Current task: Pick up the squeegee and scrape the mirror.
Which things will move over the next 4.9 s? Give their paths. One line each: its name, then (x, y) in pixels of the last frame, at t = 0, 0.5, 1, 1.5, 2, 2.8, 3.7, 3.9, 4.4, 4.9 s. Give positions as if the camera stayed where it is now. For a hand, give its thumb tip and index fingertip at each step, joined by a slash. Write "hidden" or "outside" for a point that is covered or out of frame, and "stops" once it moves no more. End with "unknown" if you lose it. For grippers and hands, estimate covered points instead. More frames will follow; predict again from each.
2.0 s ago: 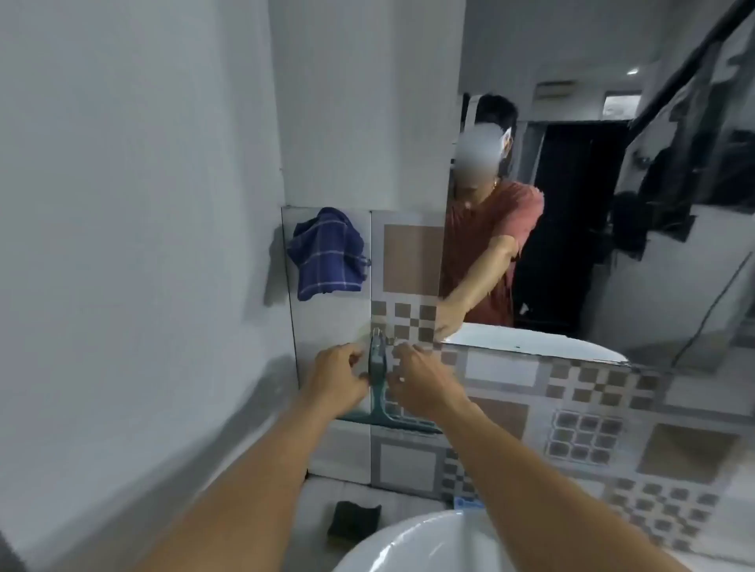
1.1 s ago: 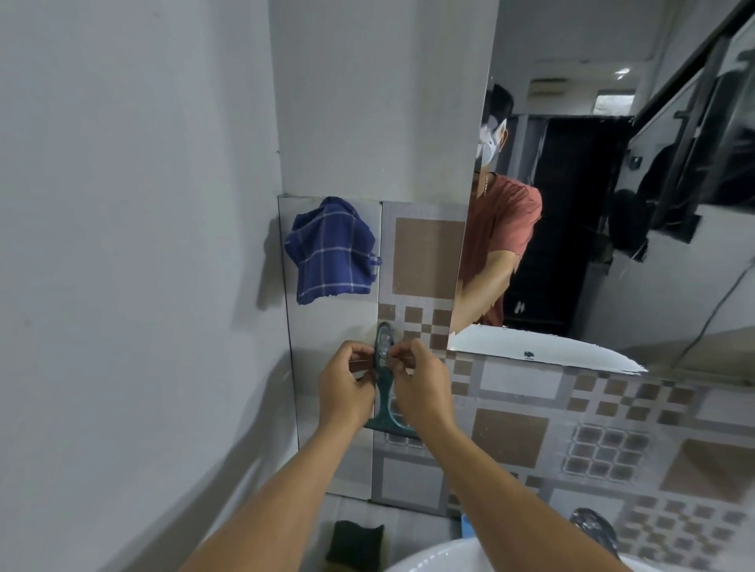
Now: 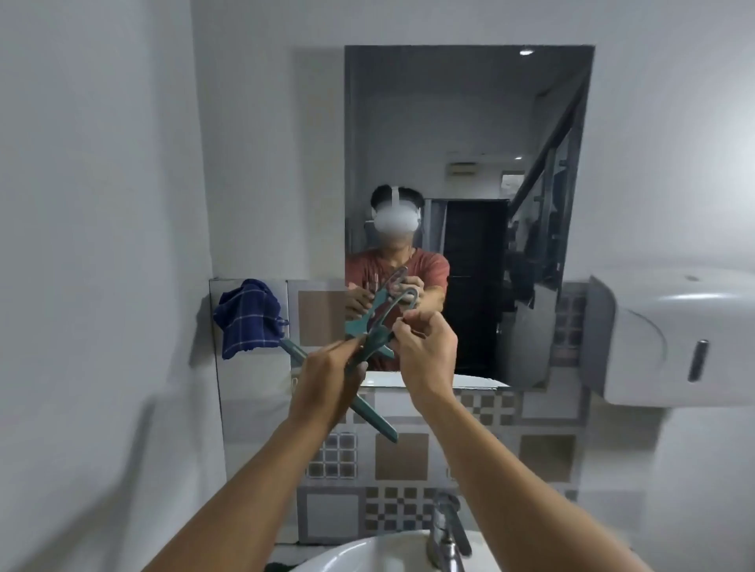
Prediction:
teal squeegee: (368, 350) (400, 304) (421, 229) (404, 143) (383, 133) (437, 122) (533, 111) (538, 116) (553, 140) (531, 189)
left hand: (362, 351)/(365, 346) (388, 312)/(401, 297) (399, 245)/(412, 226) (410, 285)/(401, 241) (408, 282)/(399, 232) (401, 288)/(397, 236) (398, 293)/(396, 239) (396, 293)/(395, 239) (397, 296)/(391, 243) (385, 325)/(389, 277)
right hand: (397, 321)/(400, 319) (429, 315)/(429, 277) (438, 249)/(439, 224) (434, 146)/(423, 128) (409, 128)/(390, 112) (470, 123)/(454, 102) (568, 129)/(560, 108) (572, 134)/(567, 111) (565, 173)/(564, 154) (513, 222)/(528, 206)

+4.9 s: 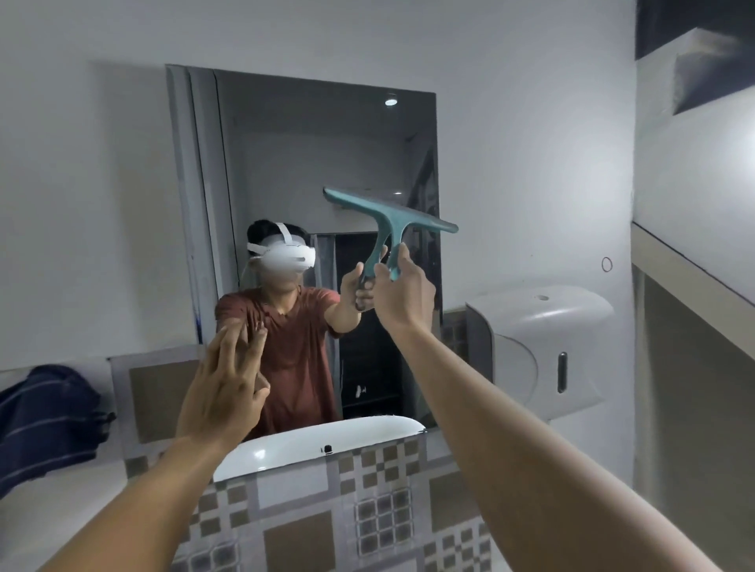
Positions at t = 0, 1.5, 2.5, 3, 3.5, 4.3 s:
teal squeegee: (396, 226) (295, 275) (364, 275) (401, 281) (410, 299) (354, 350)
left hand: (258, 394)/(256, 334) (249, 415)/(238, 355) (248, 306)/(243, 254) (247, 313)/(243, 260) (243, 301)/(242, 254) (237, 290)/(236, 240)
right hand: (384, 261)/(398, 243) (319, 310)/(318, 276) (408, 294)/(390, 264) (434, 310)/(427, 283) (423, 337)/(430, 309) (327, 379)/(346, 365)

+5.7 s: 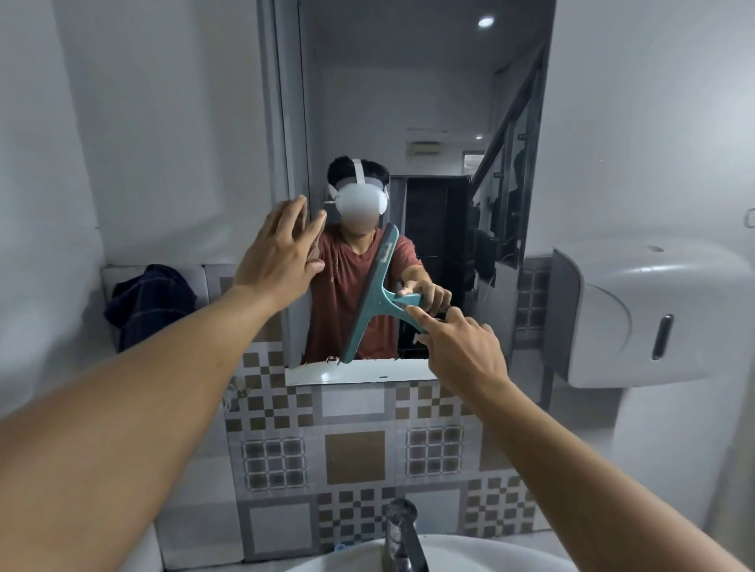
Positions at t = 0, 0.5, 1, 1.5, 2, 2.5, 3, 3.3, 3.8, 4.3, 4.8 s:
teal squeegee: (388, 305) (424, 295) (477, 300) (480, 322) (472, 348) (443, 368) (407, 379) (376, 387) (323, 398) (327, 416) (349, 442)
left hand: (318, 266)/(316, 213) (333, 278)/(333, 218) (334, 284)/(335, 223) (323, 279)/(330, 222) (321, 276)/(328, 222) (322, 275)/(325, 220) (318, 269)/(321, 222) (317, 268)/(316, 223) (317, 267)/(313, 224) (316, 269)/(313, 226) (333, 311)/(338, 264)
right hand: (423, 327)/(414, 294) (459, 319)/(447, 285) (506, 333)/(502, 300) (497, 363)/(498, 333) (463, 388)/(474, 364) (417, 392)/(425, 386) (373, 401)/(394, 396) (337, 412)/(348, 411) (291, 438)/(314, 417) (323, 457)/(339, 429) (373, 476)/(377, 462)

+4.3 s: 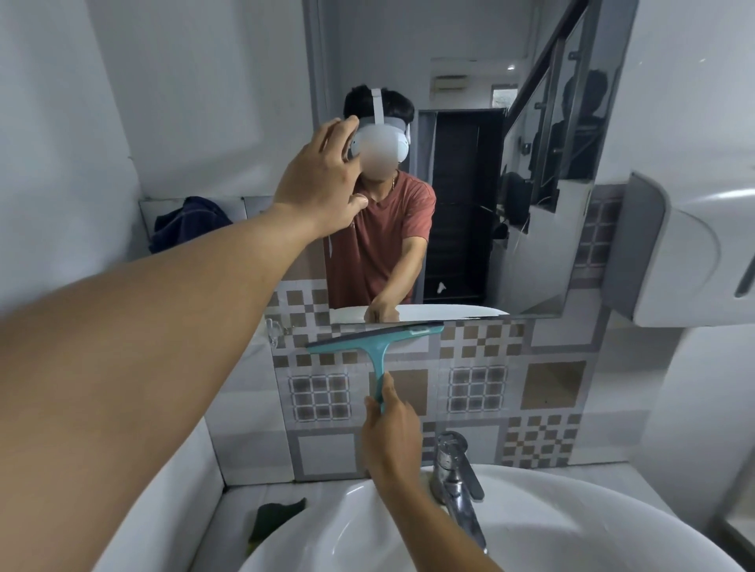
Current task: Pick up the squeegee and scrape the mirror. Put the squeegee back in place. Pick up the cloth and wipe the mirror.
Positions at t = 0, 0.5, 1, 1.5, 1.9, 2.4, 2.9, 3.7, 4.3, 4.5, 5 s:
teal squeegee: (376, 353) (406, 377) (483, 360) (433, 405) (392, 454) (266, 443) (248, 393) (256, 372) stops
blue plaid cloth: (189, 224) (189, 224) (189, 224) (189, 224) (189, 224) (189, 224) (189, 224) (189, 224) (204, 241) stops
left hand: (362, 199)/(357, 150) (383, 243)/(388, 192) (461, 344)/(468, 336) (407, 380)/(416, 367) (372, 349)/(374, 305) (268, 357)/(266, 327) (258, 350)/(258, 324) (236, 338)/(235, 318) (167, 216)/(171, 199) (175, 215)/(184, 190) (172, 213)/(200, 196)
right hand: (373, 391)/(386, 366) (428, 408)/(431, 396) (501, 377)/(497, 342) (480, 319)/(470, 307) (385, 282)/(396, 245) (287, 330)/(276, 288) (275, 342)/(265, 302) (281, 308)/(271, 289) (220, 208)/(218, 205) (217, 214)/(213, 217) (211, 218)/(216, 214)

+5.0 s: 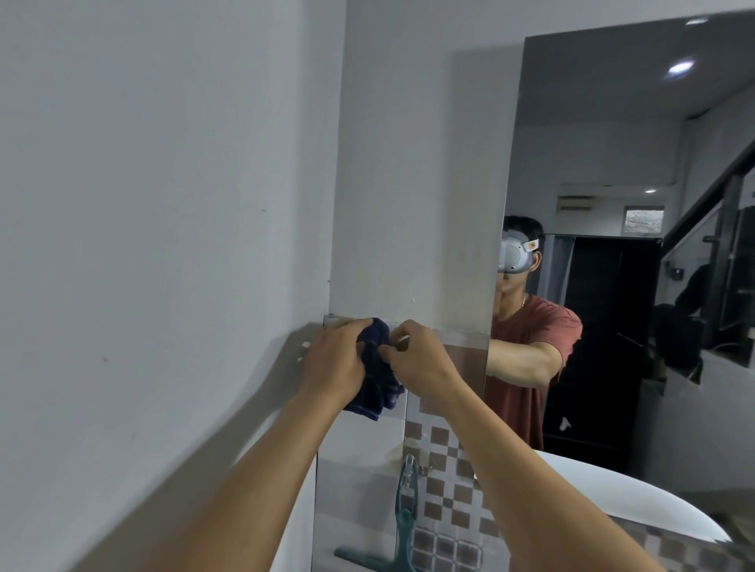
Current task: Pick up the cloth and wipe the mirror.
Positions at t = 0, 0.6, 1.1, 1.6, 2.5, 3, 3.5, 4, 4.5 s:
blue plaid cloth: (375, 369) (419, 373) (594, 342) (688, 244) (564, 106) (649, 71) outside outside outside
left hand: (356, 338)/(380, 324) (418, 333)/(420, 318) (616, 278)/(616, 275) (718, 193)/(717, 199) (586, 299)/(569, 229) (592, 314)/(587, 234) (589, 315)/(587, 241) (593, 310)/(586, 244) (583, 367)/(569, 299)
right hand: (384, 345)/(388, 341) (452, 333)/(443, 326) (691, 280)/(691, 270) (684, 270)/outside (541, 101)/(552, 52) (616, 57)/(639, 2) outside outside outside

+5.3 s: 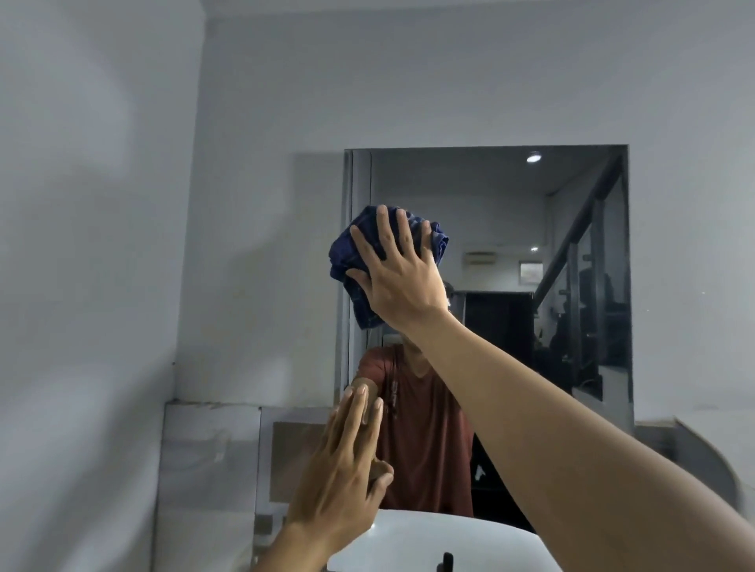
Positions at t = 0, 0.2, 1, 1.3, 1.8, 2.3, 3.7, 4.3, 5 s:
blue plaid cloth: (382, 259) (370, 291) (488, 332) (538, 320) (584, 355) (541, 396) (453, 436) (575, 404) (559, 490)
left hand: (395, 474)/(372, 400) (391, 471)/(368, 401) (393, 438)/(375, 381) (402, 428)/(392, 359) (404, 413)/(393, 358) (396, 331)/(401, 283) (392, 345)/(397, 295) (409, 372)/(415, 314) (410, 372)/(416, 314)
right hand: (353, 268)/(361, 229) (348, 304)/(344, 266) (462, 341)/(461, 298) (510, 320)/(519, 279) (555, 349)/(575, 313) (507, 393)/(523, 355) (432, 451)/(422, 403) (545, 402)/(559, 360) (531, 489)/(552, 444)

